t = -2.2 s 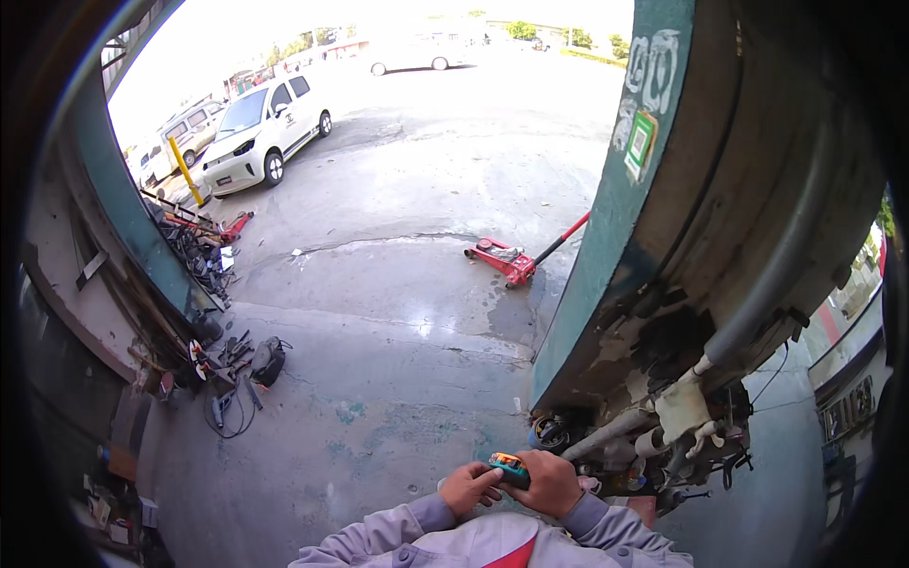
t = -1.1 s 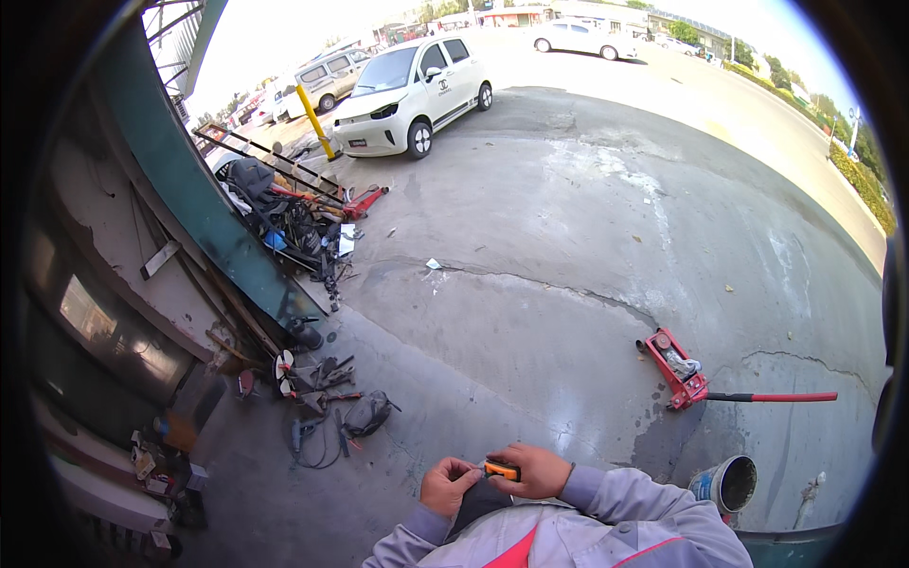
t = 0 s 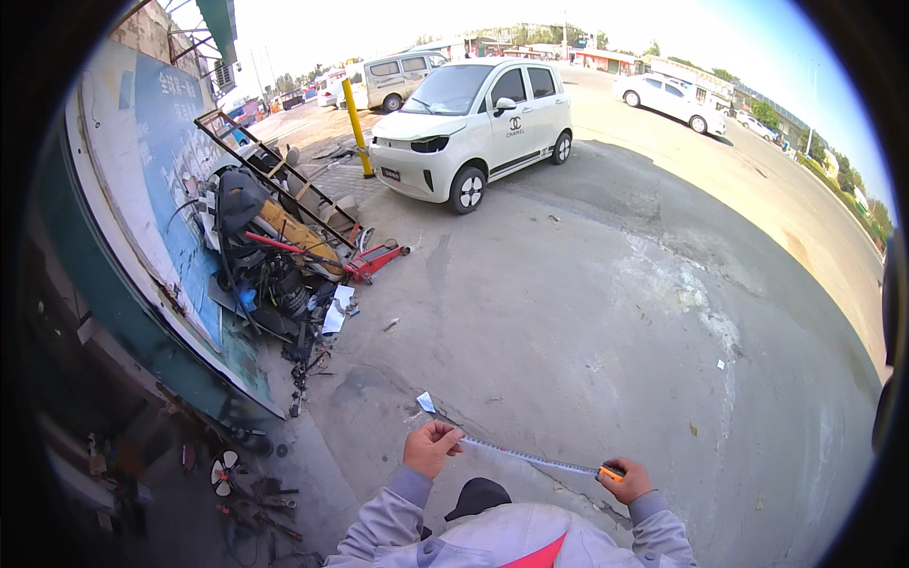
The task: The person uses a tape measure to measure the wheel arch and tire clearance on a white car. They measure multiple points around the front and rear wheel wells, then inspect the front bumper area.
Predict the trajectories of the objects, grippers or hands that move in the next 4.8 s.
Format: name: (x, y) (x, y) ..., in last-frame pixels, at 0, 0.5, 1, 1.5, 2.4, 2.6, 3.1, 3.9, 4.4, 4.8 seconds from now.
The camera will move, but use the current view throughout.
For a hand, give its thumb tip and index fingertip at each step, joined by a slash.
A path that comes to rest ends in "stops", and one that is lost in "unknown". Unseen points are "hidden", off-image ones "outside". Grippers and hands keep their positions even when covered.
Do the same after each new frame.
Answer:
orange and green tape measure: (611, 473) (618, 325) (616, 245) (580, 196) (524, 168) (512, 170) (489, 183) (471, 196) stops
left hand: (458, 431)/(453, 431) (506, 259)/(504, 262) (490, 221)/(491, 225) (491, 198)/(491, 201) (493, 171)/(492, 173) (485, 178)/(484, 178) (465, 197)/(468, 196) (443, 212)/(445, 210) stops
right hand: (600, 477)/(606, 469) (614, 345)/(619, 348) (616, 263)/(619, 267) (580, 207)/(580, 208) (549, 164)/(548, 166) (536, 163)/(536, 165) (507, 171)/(507, 172) (492, 184)/(491, 184) stops

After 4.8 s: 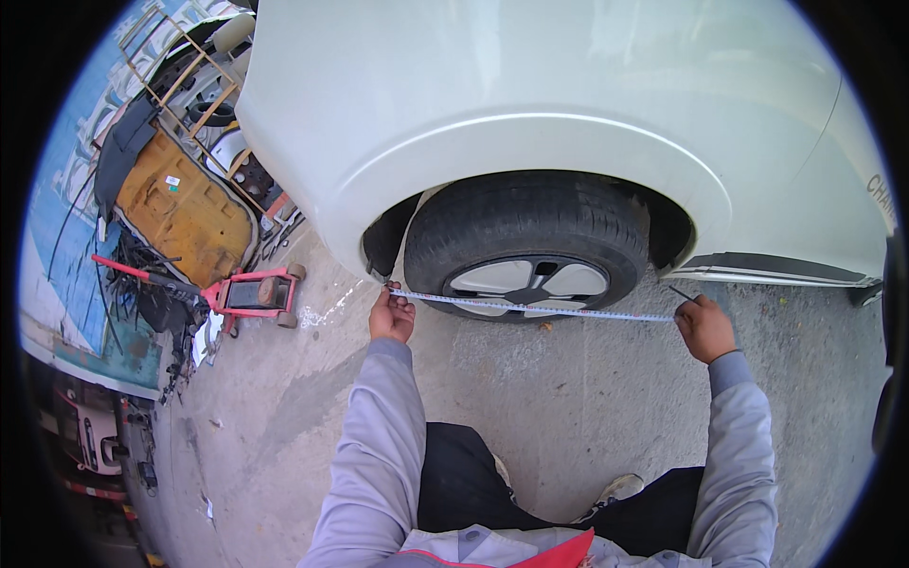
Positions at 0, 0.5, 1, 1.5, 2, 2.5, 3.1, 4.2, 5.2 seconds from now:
orange and green tape measure: (537, 310) (540, 306) (553, 294) (551, 290) (552, 291) (550, 289) (537, 297) stops
left hand: (383, 287)/(390, 285) (377, 286)/(385, 283) (370, 283)/(380, 282) (366, 281)/(374, 279) (364, 278)/(371, 275) (363, 279)/(371, 275) (377, 286)/(387, 283) stops
right hand: (680, 319)/(683, 317) (681, 311)/(683, 307) (681, 297)/(683, 292) (676, 287)/(684, 288) (674, 283)/(681, 285) (676, 282)/(680, 283) (680, 280)/(689, 285) stops

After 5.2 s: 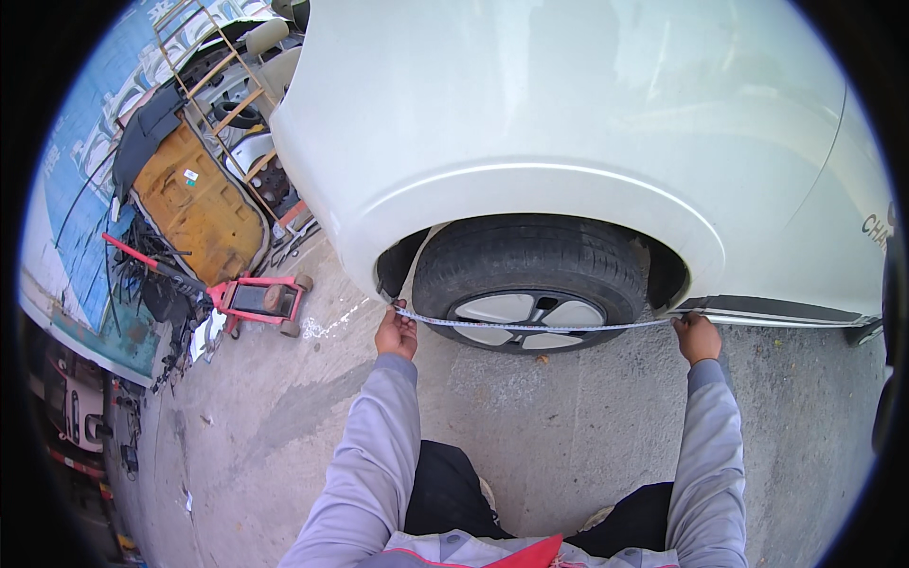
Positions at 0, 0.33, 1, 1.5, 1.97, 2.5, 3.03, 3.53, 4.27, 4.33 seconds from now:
orange and green tape measure: (540, 329) (539, 329) (539, 324) (549, 321) (553, 319) (554, 317) (541, 320) (536, 395) (604, 411) (600, 422)
left hand: (388, 306)/(397, 301) (388, 305)/(398, 301) (385, 306)/(394, 302) (379, 303)/(389, 299) (371, 297)/(381, 292) (370, 294)/(381, 289) (370, 304)/(381, 300) (472, 367)/(463, 379) (585, 405)/(575, 413) (582, 428)/(572, 437)
right hand: (676, 320)/(688, 328) (676, 321)/(688, 327) (678, 324)/(687, 329) (679, 325)/(685, 325) (679, 321)/(682, 321) (684, 321)/(682, 321) (667, 340)/(670, 339) (595, 414)/(603, 407) (587, 412)/(597, 403) (584, 436)/(596, 424)

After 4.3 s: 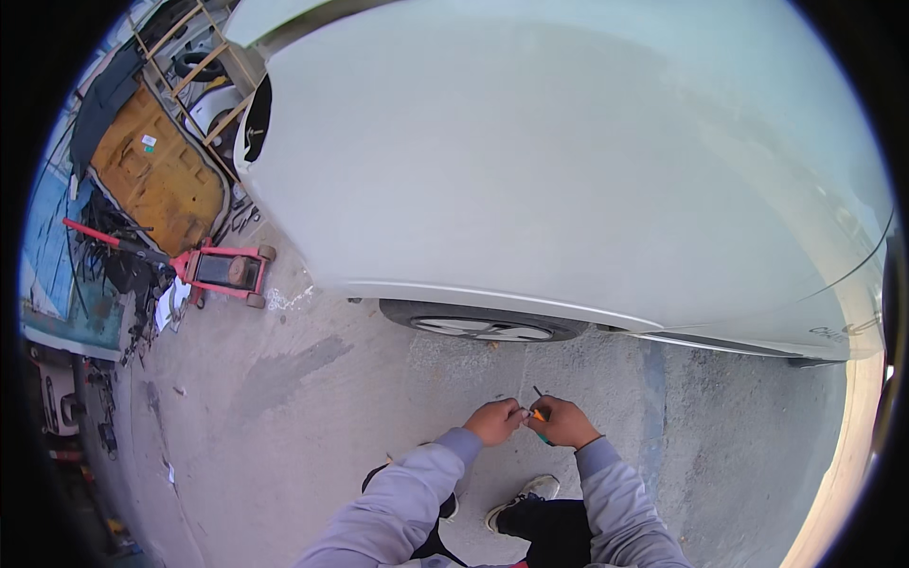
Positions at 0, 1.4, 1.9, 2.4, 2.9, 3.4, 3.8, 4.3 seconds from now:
orange and green tape measure: (538, 417) (179, 233) (218, 61) outside outside outside outside outside
left hand: (523, 421)/(514, 425) (174, 466)/(183, 483) (159, 290)/(158, 303) (219, 100)/(217, 106) (265, 80)/(262, 85) outside outside outside
right hand: (524, 431)/(535, 419) (158, 257)/(195, 242) (197, 72)/(227, 64) outside outside outside outside outside

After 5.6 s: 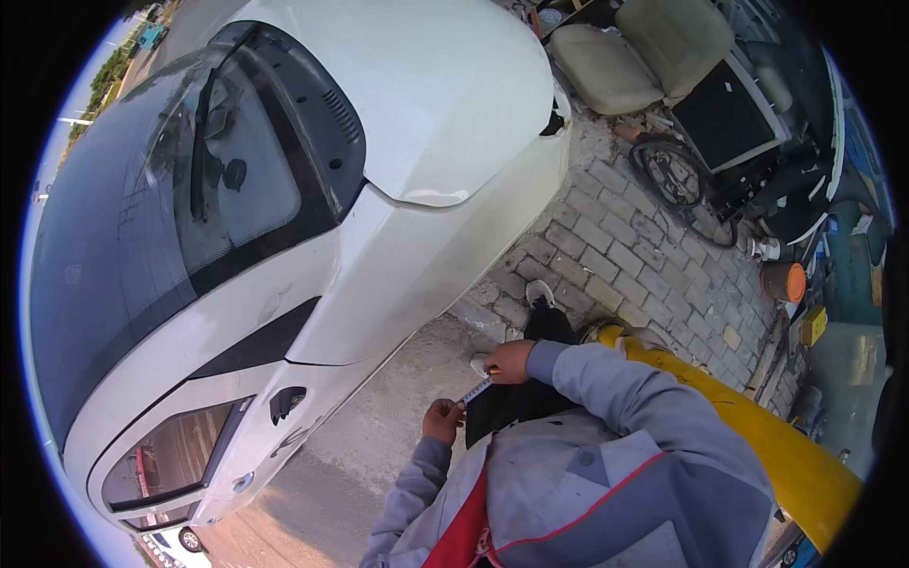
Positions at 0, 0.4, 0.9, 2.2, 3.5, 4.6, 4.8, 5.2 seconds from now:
orange and green tape measure: (486, 381) (495, 346) (472, 285) (476, 277) (503, 237) stops
left hand: (462, 404)/(458, 409) (462, 357)/(460, 360) (452, 299)/(455, 301) (440, 300)/(442, 301) (425, 302)/(433, 301) stops
right hand: (491, 385)/(490, 374) (514, 341)/(509, 339) (489, 277)/(484, 273) (507, 258)/(507, 253) (557, 185)/(557, 181) stops

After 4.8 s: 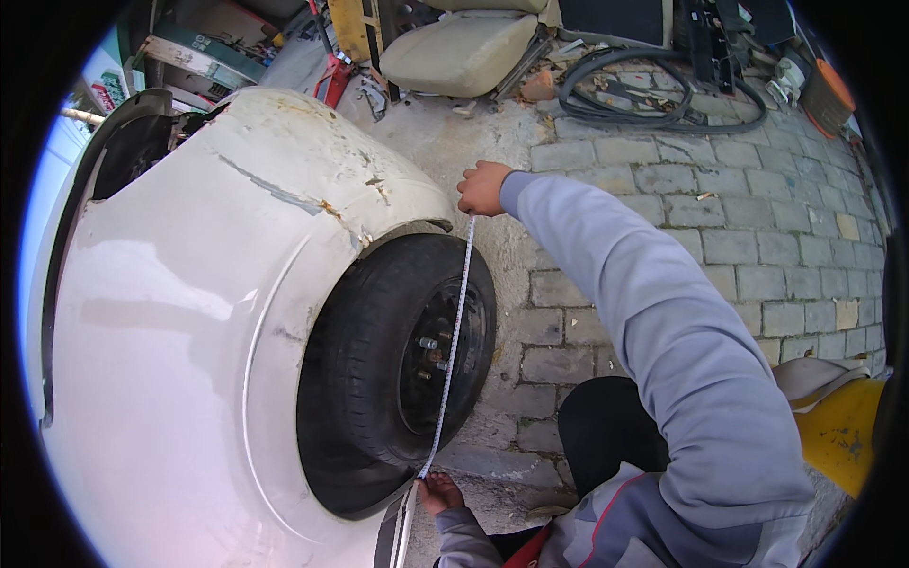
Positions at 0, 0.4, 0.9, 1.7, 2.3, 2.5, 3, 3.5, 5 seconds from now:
orange and green tape measure: (456, 341) (456, 342) (453, 344) (504, 383) (509, 471) (524, 477) (508, 485) (507, 489) (498, 492)
left hand: (411, 481)/(422, 475) (412, 481)/(421, 475) (412, 482)/(421, 476) (446, 474)/(453, 472) (507, 475)/(511, 475) (523, 481)/(527, 481) (514, 483)/(513, 480) (519, 486)/(516, 482) (495, 489)/(493, 489)
right hand: (476, 211)/(475, 208) (475, 213)/(473, 209) (468, 212)/(467, 209) (573, 262)/(571, 257) (514, 486)/(512, 471) (535, 491)/(520, 480) (520, 504)/(502, 493) (518, 507)/(499, 495) (512, 511)/(489, 501)

